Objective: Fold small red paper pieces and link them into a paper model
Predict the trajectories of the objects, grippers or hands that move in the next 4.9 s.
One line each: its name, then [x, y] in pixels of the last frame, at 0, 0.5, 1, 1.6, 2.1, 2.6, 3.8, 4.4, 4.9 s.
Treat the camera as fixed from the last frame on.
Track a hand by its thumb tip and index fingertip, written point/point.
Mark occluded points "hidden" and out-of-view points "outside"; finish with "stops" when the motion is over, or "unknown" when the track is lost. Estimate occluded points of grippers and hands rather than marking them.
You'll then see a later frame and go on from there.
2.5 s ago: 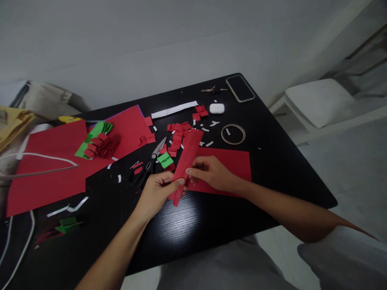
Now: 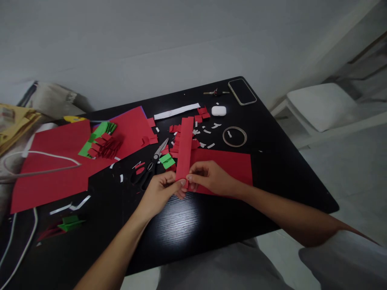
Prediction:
long red paper strip: [185, 151] [184, 149] [178, 151] [173, 160] [168, 160] [173, 164] [187, 194] [193, 191] [198, 210]
left hand: [190, 183]/[186, 187] [189, 181]/[188, 188] [190, 184]/[186, 187] [184, 178]/[184, 178] [178, 173]/[175, 175] [181, 174]/[178, 177] [166, 166]/[167, 170] [171, 168]/[170, 172] [186, 179]/[179, 187]
right hand: [185, 178]/[189, 180] [186, 175]/[189, 177] [185, 181]/[189, 182] [184, 188]/[189, 188] [185, 188]/[189, 190] [185, 187]/[188, 190] [183, 193]/[189, 193] [183, 188]/[189, 190] [186, 179]/[189, 171]

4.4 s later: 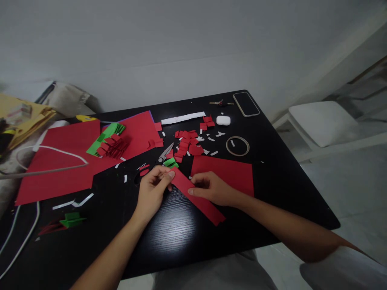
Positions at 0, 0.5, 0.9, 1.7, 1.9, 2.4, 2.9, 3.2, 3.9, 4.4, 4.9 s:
long red paper strip: [195, 196] [200, 215] [200, 217] [173, 205] [181, 186] [185, 182] [186, 180] [173, 202] [175, 203] [182, 196] [195, 212]
left hand: [176, 172]/[174, 175] [190, 183]/[182, 191] [190, 183]/[185, 185] [194, 185]/[186, 178] [191, 185]/[184, 180] [189, 185]/[187, 188] [189, 183]/[185, 181] [188, 183]/[186, 176] [188, 183]/[189, 175] [187, 184]/[189, 179] [194, 188]/[187, 180]
right hand: [186, 193]/[192, 194] [190, 184]/[193, 176] [189, 184]/[190, 181] [190, 182]/[193, 174] [191, 184]/[194, 175] [190, 181]/[190, 179] [190, 180]/[192, 173] [191, 179]/[190, 171] [192, 177]/[191, 169] [193, 177]/[193, 171] [193, 176]/[191, 173]

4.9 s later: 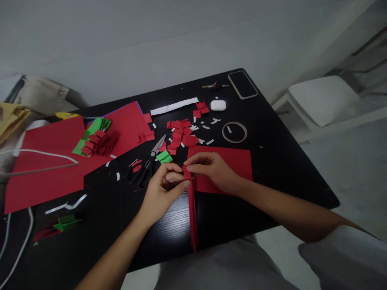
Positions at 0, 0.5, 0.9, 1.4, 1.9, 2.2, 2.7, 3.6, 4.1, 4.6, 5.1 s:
long red paper strip: [192, 205] [193, 200] [198, 200] [197, 209] [201, 211] [212, 204] stops
left hand: [189, 181]/[182, 173] [184, 173]/[180, 179] [182, 173]/[179, 180] [186, 177]/[184, 184] [182, 179]/[183, 171] [183, 181]/[184, 177] [181, 181]/[185, 177] [175, 177]/[179, 170] [181, 180]/[185, 175] [181, 181]/[184, 178] [176, 177]/[181, 173]
right hand: [186, 169]/[185, 166] [181, 180]/[184, 173] [182, 183]/[185, 177] [183, 173]/[187, 173] [184, 177]/[186, 178] stops

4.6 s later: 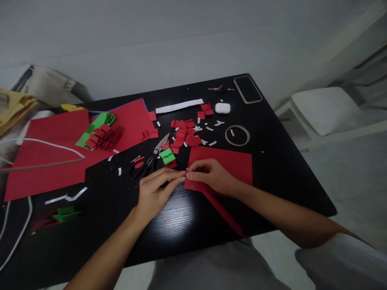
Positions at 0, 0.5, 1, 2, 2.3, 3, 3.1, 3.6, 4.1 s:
long red paper strip: [215, 202] [215, 203] [211, 202] [206, 199] [207, 199] [203, 194] [203, 194] [198, 188] [193, 183]
left hand: [183, 180]/[187, 176] [178, 175]/[184, 171] [183, 177]/[182, 183] [179, 174]/[178, 182] [182, 173]/[182, 179] [181, 170]/[179, 178] [184, 172]/[182, 178] [181, 171]/[180, 176] [178, 170]/[176, 174]
right hand: [186, 176]/[187, 177] [186, 175]/[187, 177] [185, 179]/[186, 179] [186, 178]/[187, 181] [186, 179]/[187, 182] stops

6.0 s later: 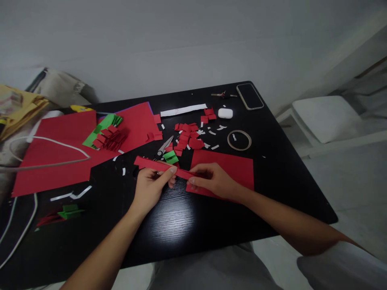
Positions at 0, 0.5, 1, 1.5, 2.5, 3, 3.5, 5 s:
long red paper strip: [172, 171] [168, 185] [181, 192] [183, 205] [178, 211] [174, 209] [170, 215] [167, 211]
left hand: [177, 168]/[175, 176] [169, 173]/[175, 166] [193, 187]/[188, 194] [194, 183]/[195, 188] [189, 178]/[187, 185] stops
right hand: [187, 181]/[188, 180] [196, 171]/[199, 170] [191, 182]/[194, 174] [189, 179]/[195, 179] [190, 179]/[192, 180] [190, 179]/[192, 180] [189, 184]/[189, 178] [190, 183]/[189, 179]

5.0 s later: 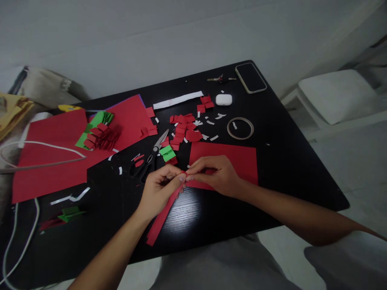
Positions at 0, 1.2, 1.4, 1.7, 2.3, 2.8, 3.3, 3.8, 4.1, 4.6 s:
long red paper strip: [164, 210] [163, 211] [164, 207] [163, 207] [172, 213] [173, 208] [175, 208] [180, 206] [178, 199] [177, 200]
right hand: [187, 179]/[187, 175] [187, 180]/[187, 177] [185, 179]/[186, 174] [185, 177]/[187, 176] [185, 179]/[189, 180] [189, 171]/[192, 173] [190, 167]/[193, 170] [187, 171]/[193, 174] [187, 167]/[192, 171] [186, 171]/[191, 176]

